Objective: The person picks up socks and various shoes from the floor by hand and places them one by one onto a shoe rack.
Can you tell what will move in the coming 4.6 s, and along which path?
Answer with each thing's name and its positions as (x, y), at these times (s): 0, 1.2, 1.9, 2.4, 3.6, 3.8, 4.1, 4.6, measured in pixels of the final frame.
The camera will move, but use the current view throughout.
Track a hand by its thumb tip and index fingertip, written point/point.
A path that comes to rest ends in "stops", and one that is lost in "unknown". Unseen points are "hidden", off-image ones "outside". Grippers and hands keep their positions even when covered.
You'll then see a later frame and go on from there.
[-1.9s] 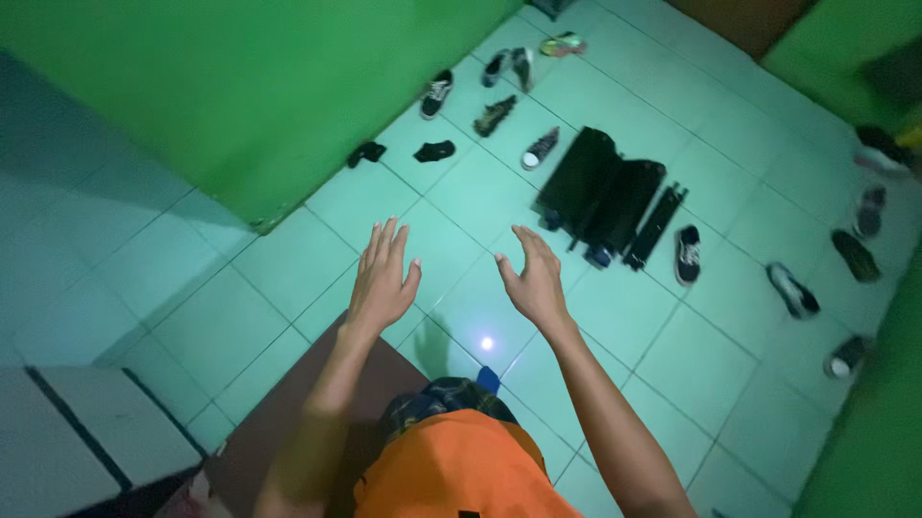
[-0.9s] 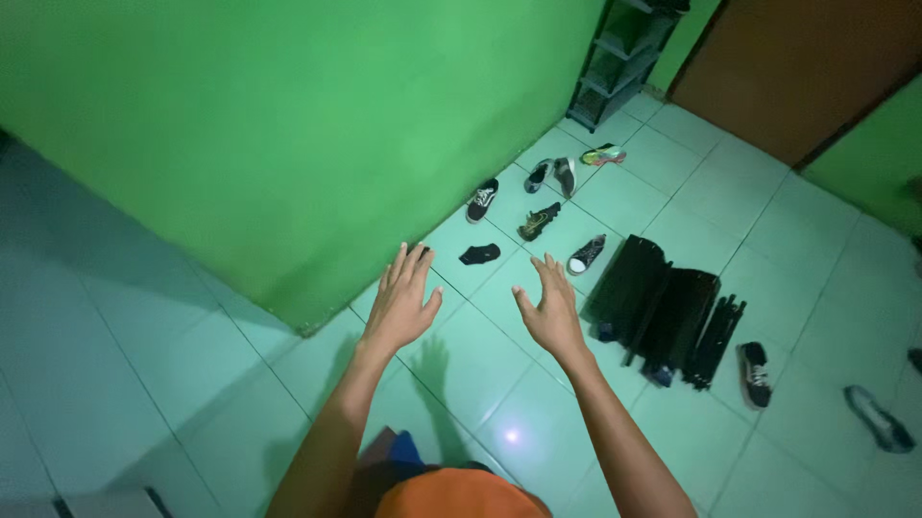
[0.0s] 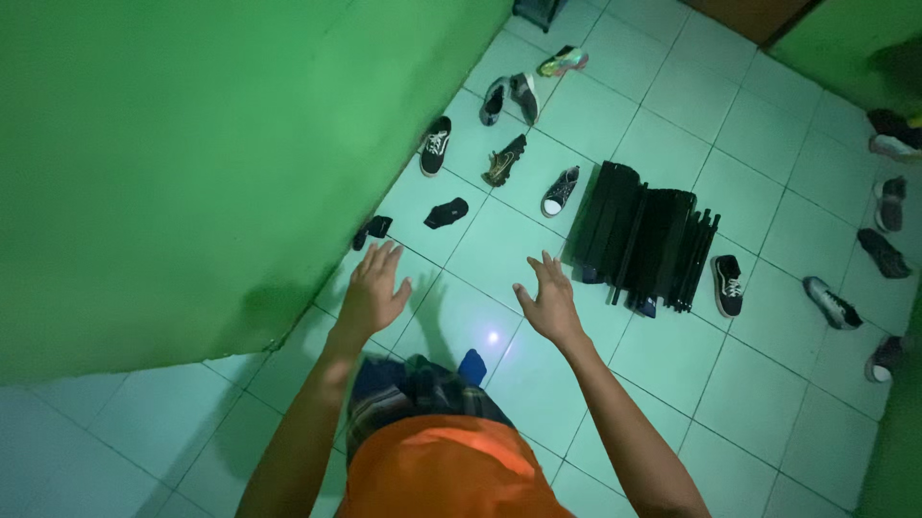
black Nike sock: (373, 229) (373, 229) (475, 198) (487, 234) (471, 228) (476, 237) (482, 242) (492, 246)
left hand: (407, 281)/(397, 248) (394, 241)/(391, 227) (466, 192)/(459, 180) (465, 222)/(465, 219) (467, 219)/(470, 215) (471, 224)/(476, 221) (470, 228)/(472, 225) (474, 238)/(476, 234)
right hand: (517, 288)/(531, 260) (475, 257)/(483, 243) (489, 233)/(499, 224) (515, 240)/(515, 241) (499, 254)/(511, 247) (501, 247)/(502, 241) (503, 241)/(504, 242) (516, 252)/(517, 248)

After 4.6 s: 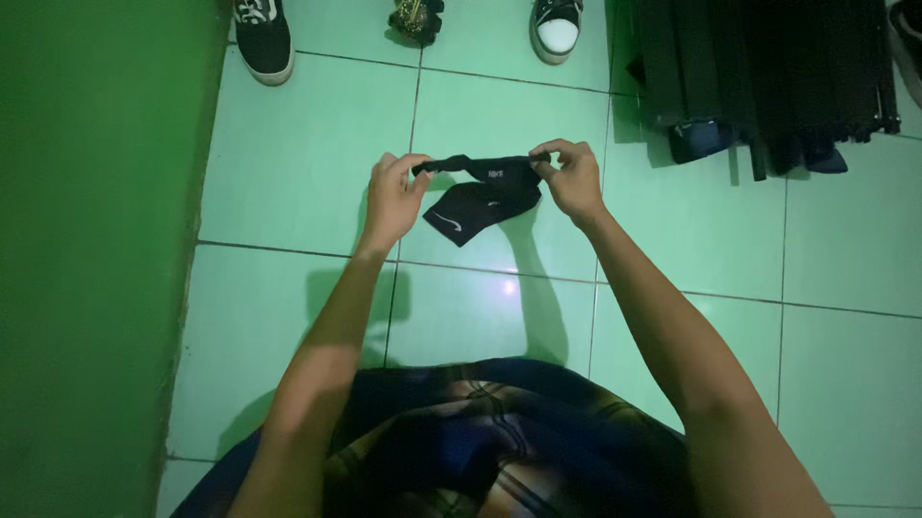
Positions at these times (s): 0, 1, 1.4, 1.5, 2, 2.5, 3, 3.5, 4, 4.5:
black Nike sock: (487, 171) (491, 206) (503, 207) (503, 206) (535, 213) outside hidden hidden hidden hidden
black Nike sock: (477, 209) (477, 209) (498, 192) (499, 193) (583, 166) hidden hidden hidden hidden hidden
left hand: (427, 174)/(428, 161) (445, 218)/(424, 209) (468, 232)/(458, 227) (477, 235)/(465, 224) (519, 242)/(510, 221) (703, 245)/(762, 231) unknown
right hand: (538, 164)/(537, 151) (533, 207)/(552, 193) (534, 198)/(557, 173) (538, 194)/(560, 166) (536, 220)/(535, 219) (856, 236)/(831, 172) unknown

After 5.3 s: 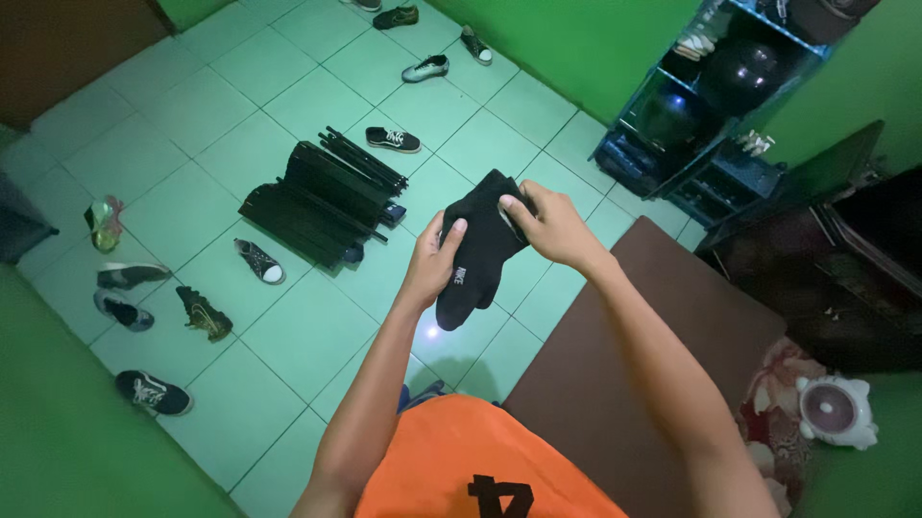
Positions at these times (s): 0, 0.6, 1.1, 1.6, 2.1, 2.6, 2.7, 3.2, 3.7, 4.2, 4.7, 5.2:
black Nike sock: (480, 245) (478, 262) (481, 246) (481, 250) (482, 253) (484, 263) (485, 264) (481, 270) (456, 267) (419, 258) (413, 255) (429, 230)
black Nike sock: (484, 252) (482, 264) (484, 250) (484, 254) (485, 258) (488, 269) (490, 270) (484, 275) (460, 274) (421, 264) (414, 260) (431, 234)
left hand: (464, 222)/(472, 212) (451, 227)/(470, 212) (448, 230)/(473, 208) (453, 220)/(478, 212) (469, 240)/(474, 213) (477, 266)/(484, 265) (488, 283)/(489, 269) (467, 257)/(478, 248) (431, 247)/(456, 240) (394, 234)/(417, 227) (373, 253)/(383, 252) (406, 228)/(411, 213)
right hand: (501, 202)/(518, 207) (502, 211)/(508, 194) (496, 211)/(491, 196) (487, 206)/(497, 192) (483, 227)/(489, 220) (489, 223)/(497, 211) (490, 223)/(498, 209) (495, 261)/(478, 234) (478, 295)/(451, 263) (441, 295)/(423, 268) (423, 241)/(430, 236) (447, 214)/(469, 201)

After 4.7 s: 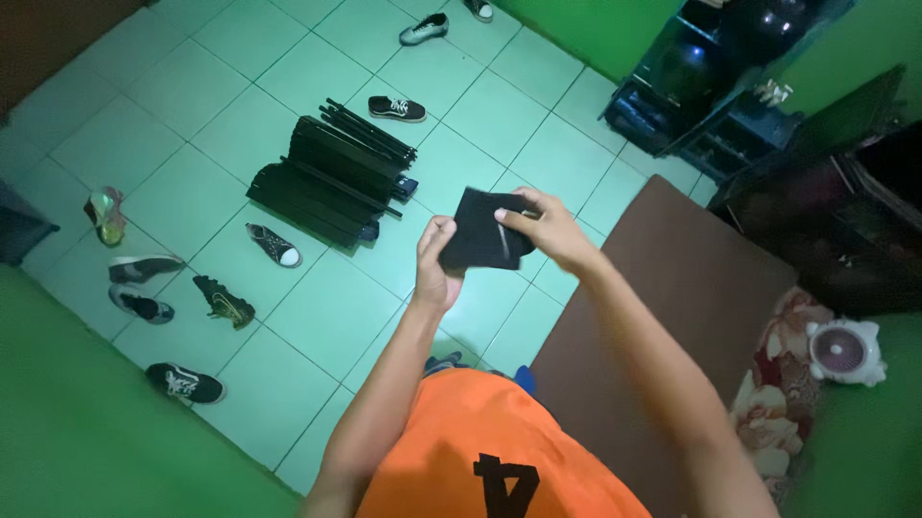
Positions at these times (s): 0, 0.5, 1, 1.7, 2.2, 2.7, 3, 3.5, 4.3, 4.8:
black Nike sock: (484, 230) (501, 203) (572, 161) (635, 164) (651, 155) (659, 87) (672, 74) (740, 49) (751, 2) outside
black Nike sock: (486, 236) (503, 208) (575, 165) (636, 167) (651, 157) (659, 90) (673, 77) (740, 51) (752, 4) outside
left hand: (442, 231)/(451, 229) (479, 204)/(479, 187) (547, 162)/(547, 143) (620, 165)/(619, 144) (643, 142)/(638, 139) (668, 113)/(654, 103) (676, 70)/(666, 73) (746, 30)/(733, 43) (757, 10)/(745, 8) outside
right hand: (498, 215)/(499, 210) (523, 187)/(540, 171) (596, 168)/(605, 157) (648, 176)/(649, 166) (665, 145)/(669, 141) (685, 76)/(686, 73) (694, 63)/(690, 62) (756, 19)/(742, 28) outside outside

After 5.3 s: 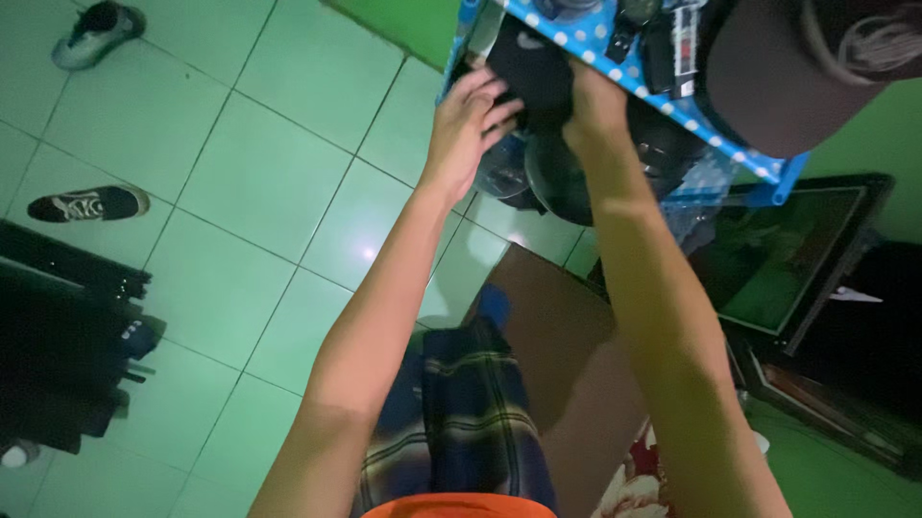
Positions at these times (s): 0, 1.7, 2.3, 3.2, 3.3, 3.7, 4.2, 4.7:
left hand: (484, 98)/(494, 72) (522, 95)/(519, 44) (489, 118)/(493, 73) (409, 320)/(377, 281) (386, 364)/(345, 330) outside outside outside
right hand: (566, 49)/(567, 38) (548, 27)/outside (501, 58)/(504, 24) (431, 320)/(441, 240) (410, 367)/(408, 278) outside outside outside

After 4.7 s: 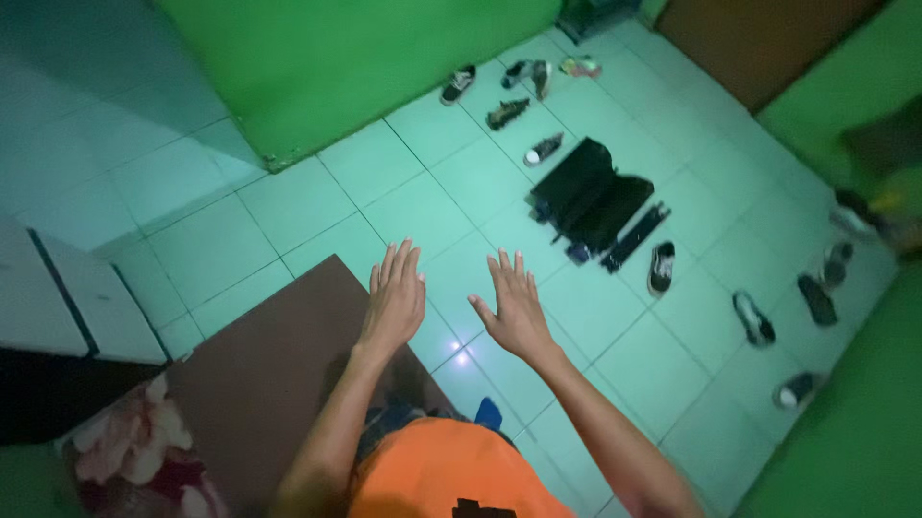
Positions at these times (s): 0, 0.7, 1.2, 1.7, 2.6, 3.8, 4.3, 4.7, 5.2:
left hand: (421, 278)/(414, 249) (377, 333)/(342, 317) (373, 349)/(338, 336) (439, 226)/(409, 202) (737, 199)/(723, 163) outside outside outside outside
right hand: (473, 300)/(494, 256) (404, 309)/(401, 261) (400, 322)/(389, 275) (455, 223)/(464, 186) (761, 209)/(786, 190) outside (887, 240)/(887, 238) (896, 205)/(892, 205) (868, 151)/(862, 155)

